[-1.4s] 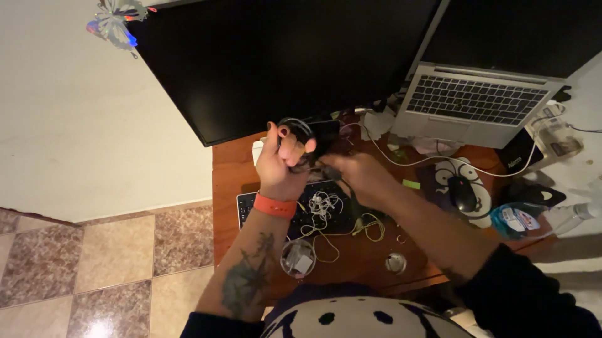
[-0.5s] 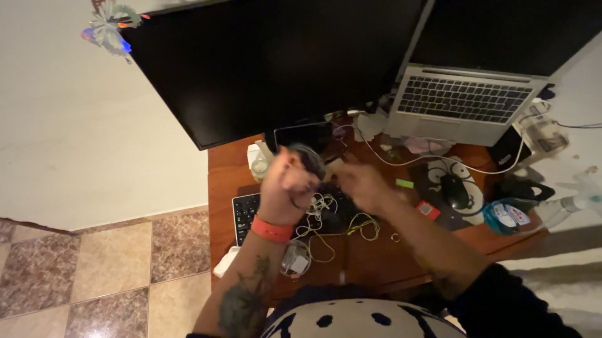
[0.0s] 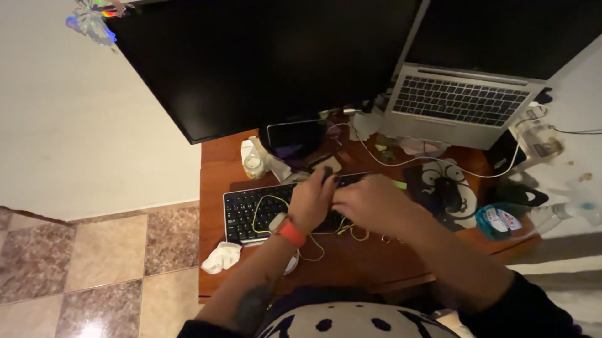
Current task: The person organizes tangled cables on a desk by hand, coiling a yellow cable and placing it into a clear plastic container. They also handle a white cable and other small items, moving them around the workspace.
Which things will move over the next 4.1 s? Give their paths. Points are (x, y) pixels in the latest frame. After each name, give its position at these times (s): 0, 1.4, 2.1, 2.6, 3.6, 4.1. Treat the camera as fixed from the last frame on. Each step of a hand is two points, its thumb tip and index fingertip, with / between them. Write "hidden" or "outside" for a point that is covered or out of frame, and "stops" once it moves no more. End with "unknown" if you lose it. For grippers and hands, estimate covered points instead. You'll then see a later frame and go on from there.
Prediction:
black coiled cable: (328, 178) (330, 170) (260, 188) (243, 190) (241, 188) (229, 201)
left hand: (336, 179)/(329, 187) (318, 144)/(321, 164) (259, 198)/(259, 195) (248, 213)/(255, 198) (240, 193)/(250, 194) (220, 180)/(243, 196)
right hand: (336, 206)/(341, 205) (330, 152)/(323, 162) (266, 158)/(271, 176) (262, 170)/(260, 182) (249, 173)/(248, 176) (244, 202)/(238, 184)

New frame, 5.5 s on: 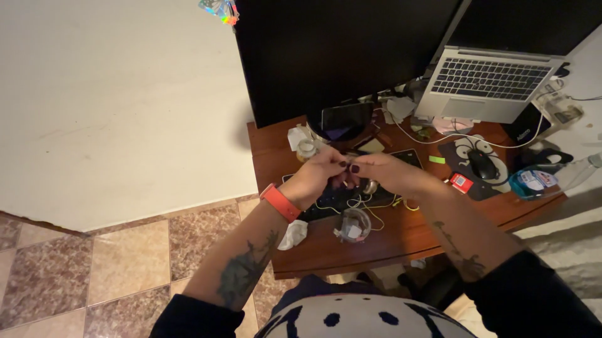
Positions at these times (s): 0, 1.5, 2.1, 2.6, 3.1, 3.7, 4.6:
black coiled cable: (347, 173) (332, 166) (337, 186) (337, 197) (340, 207) (324, 198) (337, 181)
left hand: (347, 163)/(352, 163) (335, 163)/(321, 156) (327, 176)/(334, 172) (341, 190)/(339, 177) (331, 175)/(330, 177) (316, 161)/(315, 158) (318, 187)/(325, 175)
right hand: (346, 164)/(343, 180) (342, 157)/(340, 177) (349, 175)/(347, 191) (351, 186)/(351, 200) (346, 193)/(348, 212) (336, 201)/(333, 207) (357, 177)/(348, 178)

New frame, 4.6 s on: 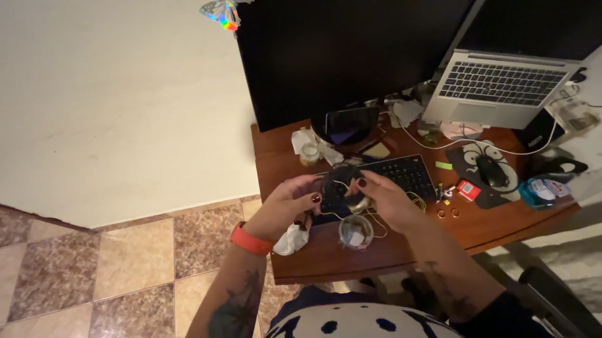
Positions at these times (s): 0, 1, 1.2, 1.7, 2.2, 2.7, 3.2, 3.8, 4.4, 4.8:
black coiled cable: (341, 189) (342, 202) (338, 199) (340, 196) (340, 196) (346, 193) (336, 194) (335, 201) (339, 195) (338, 193)
left hand: (322, 196)/(329, 183) (344, 204)/(338, 205) (337, 187)/(335, 197) (340, 201)/(334, 193) (325, 196)/(323, 205) (345, 191)/(340, 199) (336, 193)/(331, 183) (323, 195)/(323, 179) (336, 200)/(336, 182) (332, 198)/(328, 178)
right hand: (362, 185)/(353, 185) (355, 190)/(350, 198) (348, 196)/(342, 188) (352, 189)/(349, 179) (358, 190)/(353, 179) (355, 180)/(358, 172) (344, 194)/(345, 187) (335, 211)/(343, 188) (349, 196)/(351, 180) (348, 196)/(348, 186)

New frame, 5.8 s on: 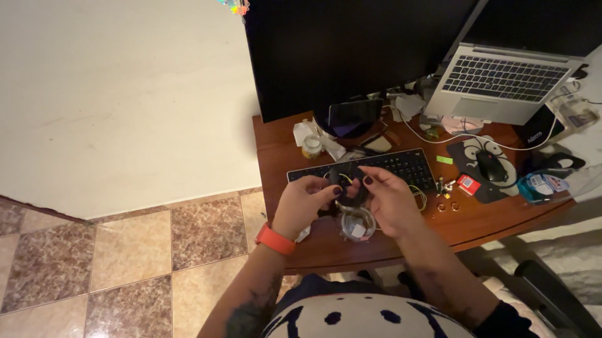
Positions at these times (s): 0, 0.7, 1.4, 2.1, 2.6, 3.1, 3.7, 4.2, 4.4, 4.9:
black coiled cable: (347, 184) (343, 182) (339, 178) (344, 185) (338, 200) (355, 186) (354, 219) (351, 227) stops
left hand: (338, 189)/(327, 183) (331, 188)/(321, 165) (331, 185)/(328, 163) (336, 186)/(334, 168) (337, 199)/(331, 192) (354, 184)/(348, 179) (350, 220)/(344, 213) (343, 234)/(345, 219) (352, 239)/(350, 217) (353, 236)/(347, 225)
right hand: (365, 181)/(358, 171) (363, 181)/(357, 172) (358, 181)/(353, 170) (345, 192)/(345, 182) (350, 218)/(343, 218) (372, 193)/(372, 188) (360, 223)/(358, 209) (366, 229)/(362, 223) (365, 218)/(362, 216) (366, 229)/(363, 230)

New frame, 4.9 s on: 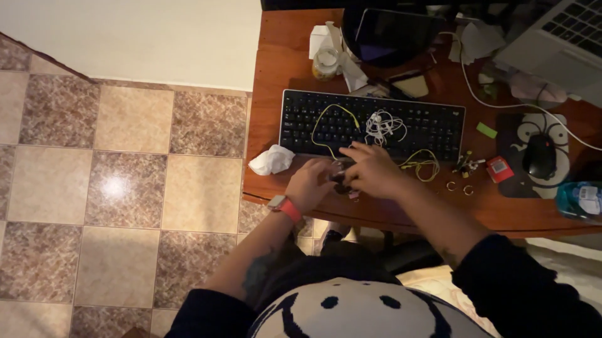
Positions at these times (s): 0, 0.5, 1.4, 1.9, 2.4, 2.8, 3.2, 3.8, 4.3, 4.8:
black coiled cable: (341, 176) (338, 178) (367, 181) stops
small batteries: (464, 161) (464, 161) (461, 163) (463, 154) (489, 145) (439, 156) hidden hidden hidden hidden
pearl hoop earring: hidden hidden hidden hidden (483, 167) (483, 167) (483, 167) (483, 167) (472, 162) (467, 164)
left hand: (335, 185)/(334, 172) (348, 203)/(338, 160) (349, 203)/(353, 155) (367, 206)/(372, 157) (366, 197)/(369, 155) (364, 205)/(365, 158) (365, 206)/(363, 159) (355, 193)/(358, 159) (375, 183)/(372, 142) (382, 184)/(380, 147)
right hand: (352, 184)/(348, 183) (346, 181)/(351, 174) (466, 163)/(468, 162) (463, 151)/(462, 153) (491, 145)/(485, 138) (441, 156)/(443, 147) (369, 175)/(365, 176) (442, 161)/(442, 156) (464, 168)/(470, 163) (473, 149)/(472, 141)

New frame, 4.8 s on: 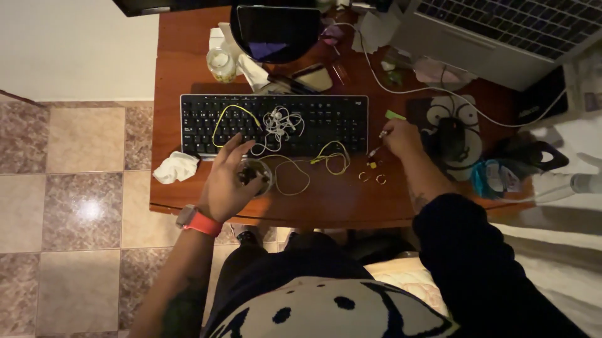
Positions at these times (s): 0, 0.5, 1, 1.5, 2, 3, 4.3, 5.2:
pearl hoop earring: (366, 152) (344, 155) (313, 159) (302, 152) (299, 149) (276, 157) (241, 168) (235, 177)
pearl hoop earring: (384, 134) (382, 127) (319, 161) (310, 139) (295, 144) (268, 155) (219, 169) (206, 169)
left hand: (261, 180)/(254, 142) (262, 174)/(260, 145) (311, 162)/(313, 152) (303, 148)/(303, 143) (300, 149)/(300, 144) (279, 151)/(282, 146) (254, 170)/(251, 167) (248, 183)/(256, 170)
right hand: (385, 136)/(384, 128) (379, 132)/(380, 129) (316, 168)/(315, 158) (322, 134)/(319, 126) (306, 142)/(308, 133) (291, 159)/(285, 149) (257, 176)/(254, 164) (250, 181)/(258, 174)

